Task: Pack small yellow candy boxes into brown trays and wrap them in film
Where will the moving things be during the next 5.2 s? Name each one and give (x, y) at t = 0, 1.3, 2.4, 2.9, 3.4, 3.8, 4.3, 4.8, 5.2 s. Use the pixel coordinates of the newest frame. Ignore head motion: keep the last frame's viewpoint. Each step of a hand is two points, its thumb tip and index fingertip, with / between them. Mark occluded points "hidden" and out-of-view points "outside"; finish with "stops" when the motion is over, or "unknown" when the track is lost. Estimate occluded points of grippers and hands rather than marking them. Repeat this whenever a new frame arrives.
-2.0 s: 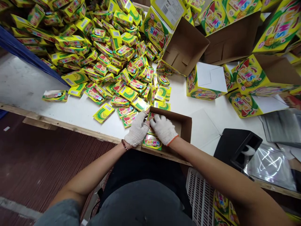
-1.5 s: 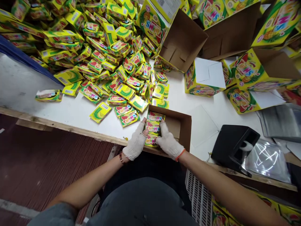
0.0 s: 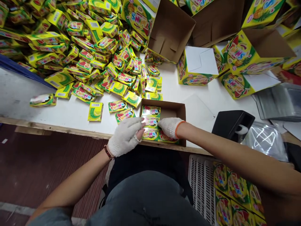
brown cardboard tray: (163, 124) (163, 124) (163, 124) (163, 124) (163, 124) (163, 124) (160, 120) (161, 118) (157, 121)
small yellow candy box: (125, 116) (120, 123) (140, 115) (177, 111) (164, 110) (166, 111) (171, 110) (171, 109) (169, 111)
small yellow candy box: (118, 106) (116, 106) (168, 125) stops
left hand: (142, 130)/(144, 129) (119, 126)/(120, 118) (134, 121)/(135, 106) (160, 120)/(161, 121) (154, 120)/(154, 118) (153, 121)/(155, 120) (170, 122)/(176, 113) (172, 124)/(178, 111) (173, 124)/(175, 114)
right hand: (166, 135)/(163, 131) (121, 121)/(118, 116) (166, 119)/(164, 119) (180, 107)/(178, 106) (165, 115)/(165, 109) (170, 109)/(169, 109) (189, 117)/(187, 116) (184, 112)/(183, 105) (179, 121)/(178, 110)

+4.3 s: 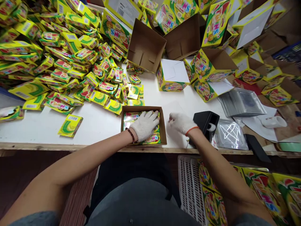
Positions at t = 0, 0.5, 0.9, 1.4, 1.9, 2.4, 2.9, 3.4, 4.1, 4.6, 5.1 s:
small yellow candy box: (153, 116) (154, 115) (152, 117) (152, 116) (151, 117) (152, 117) (152, 118) (151, 118) (159, 118) (149, 118) (151, 117)
left hand: (153, 127)/(158, 119) (155, 129)/(160, 117) (155, 129)/(158, 120) (154, 120)/(155, 119) (154, 118)/(156, 115) (154, 118)/(154, 116) (152, 126)/(156, 119) (153, 125)/(158, 119) (154, 115)/(155, 114) (143, 129)/(142, 128) (146, 120)/(149, 112)
right hand: (169, 121)/(168, 120) (164, 117)/(164, 110) (161, 126)/(160, 115) (171, 124)/(170, 121) (161, 129)/(160, 117) (162, 130)/(161, 117) (161, 130)/(161, 118) (160, 130)/(161, 118) (162, 120)/(157, 111) (154, 115)/(151, 112) (154, 113)/(151, 111)

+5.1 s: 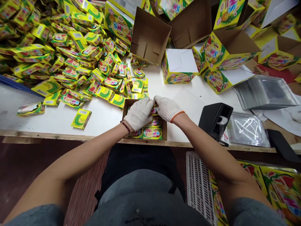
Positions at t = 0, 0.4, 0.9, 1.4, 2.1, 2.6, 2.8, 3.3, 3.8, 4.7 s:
left hand: (149, 114)/(151, 105) (153, 111)/(155, 108) (155, 109)/(156, 108) (156, 111)/(157, 109) (154, 107)/(154, 108) (153, 109)/(155, 109) (152, 108)/(154, 109) (154, 110)/(154, 111) (155, 112)/(158, 107) (153, 106)/(155, 107)
right hand: (157, 106)/(154, 104) (161, 108)/(157, 107) (165, 113)/(165, 100) stops

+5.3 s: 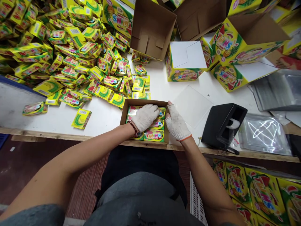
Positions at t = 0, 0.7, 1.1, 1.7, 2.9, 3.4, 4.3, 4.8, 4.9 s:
small yellow candy box: (159, 112) hidden hidden hidden hidden (153, 115) stops
small yellow candy box: (81, 119) (81, 119) (81, 119) (81, 119) (81, 119) (102, 124) (153, 137) (151, 137) (150, 138)
small yellow candy box: (118, 100) (118, 100) (118, 100) (118, 100) (132, 114) (136, 133) (131, 136) stops
small yellow candy box: (104, 93) (104, 93) (104, 93) (104, 93) (104, 93) (104, 93) (107, 100) (109, 101) (110, 103)
left hand: (156, 114)/(158, 111) (160, 121)/(166, 115) (162, 126)/(164, 116) (163, 132)/(164, 117) (104, 123)/(100, 111) unknown
right hand: (166, 114)/(167, 101) (167, 114)/(166, 101) (165, 114)/(166, 101) (165, 115)/(167, 102) (134, 123)/(130, 121) (140, 132)/(138, 132) (155, 132)/(151, 131) (156, 139)/(152, 133) (154, 136)/(150, 131)

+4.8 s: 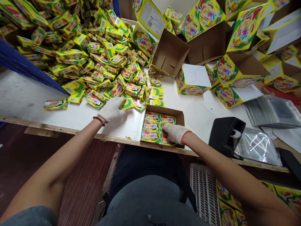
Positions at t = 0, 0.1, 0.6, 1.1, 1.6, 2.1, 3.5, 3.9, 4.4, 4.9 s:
small yellow candy box: (127, 104) (130, 105) (157, 116) (150, 125) hidden hidden (149, 124) stops
small yellow candy box: (139, 105) (139, 105) (140, 107) (141, 106) (162, 113) (165, 125) hidden hidden (167, 127) (167, 127)
small yellow candy box: hidden hidden hidden hidden hidden hidden (133, 89) (127, 89) (170, 116) (172, 116)
left hand: (126, 110)/(127, 103) (131, 109)/(130, 101) (141, 106)/(140, 106) (138, 110)/(143, 106) (154, 119)/(165, 105) (156, 122)/(154, 122) (136, 97)/(141, 94) (135, 95)/(135, 90) (161, 114)/(162, 110) (172, 130)/(178, 119)
right hand: (171, 141)/(166, 136) (169, 138)/(164, 134) (159, 114)/(156, 114) (149, 122)/(149, 123) (164, 111)/(157, 107) (167, 127)/(168, 124) (158, 119)/(151, 114) (156, 120)/(149, 117) (177, 113)/(174, 114) (182, 114)/(176, 112)

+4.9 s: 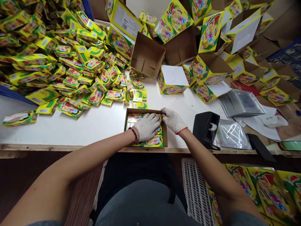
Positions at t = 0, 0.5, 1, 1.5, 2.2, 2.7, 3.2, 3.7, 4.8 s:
small yellow candy box: (114, 95) (114, 95) (114, 92) (116, 113) (110, 117) (132, 124) (137, 141) (134, 140) (134, 140)
small yellow candy box: hidden hidden (139, 92) (148, 99) (136, 138) (152, 126) (155, 141) (153, 140) (153, 140)
small yellow candy box: hidden hidden hidden hidden (114, 96) (114, 96) (114, 96) (116, 93) (138, 128)
left hand: (157, 132)/(162, 120) (157, 125)/(152, 126) (123, 100)/(124, 97) (115, 115)/(114, 116) (113, 117)/(106, 109) (131, 129)/(130, 114) (142, 144)/(139, 143) (120, 98)/(124, 95) (135, 125)/(136, 125)
right hand: (164, 116)/(159, 114) (154, 105)/(152, 106) (135, 103)/(133, 95) (147, 104)/(150, 99) (134, 138)/(135, 138) (152, 120)/(148, 118) (158, 133)/(155, 135) (157, 138)/(153, 135) (158, 105)/(155, 108)

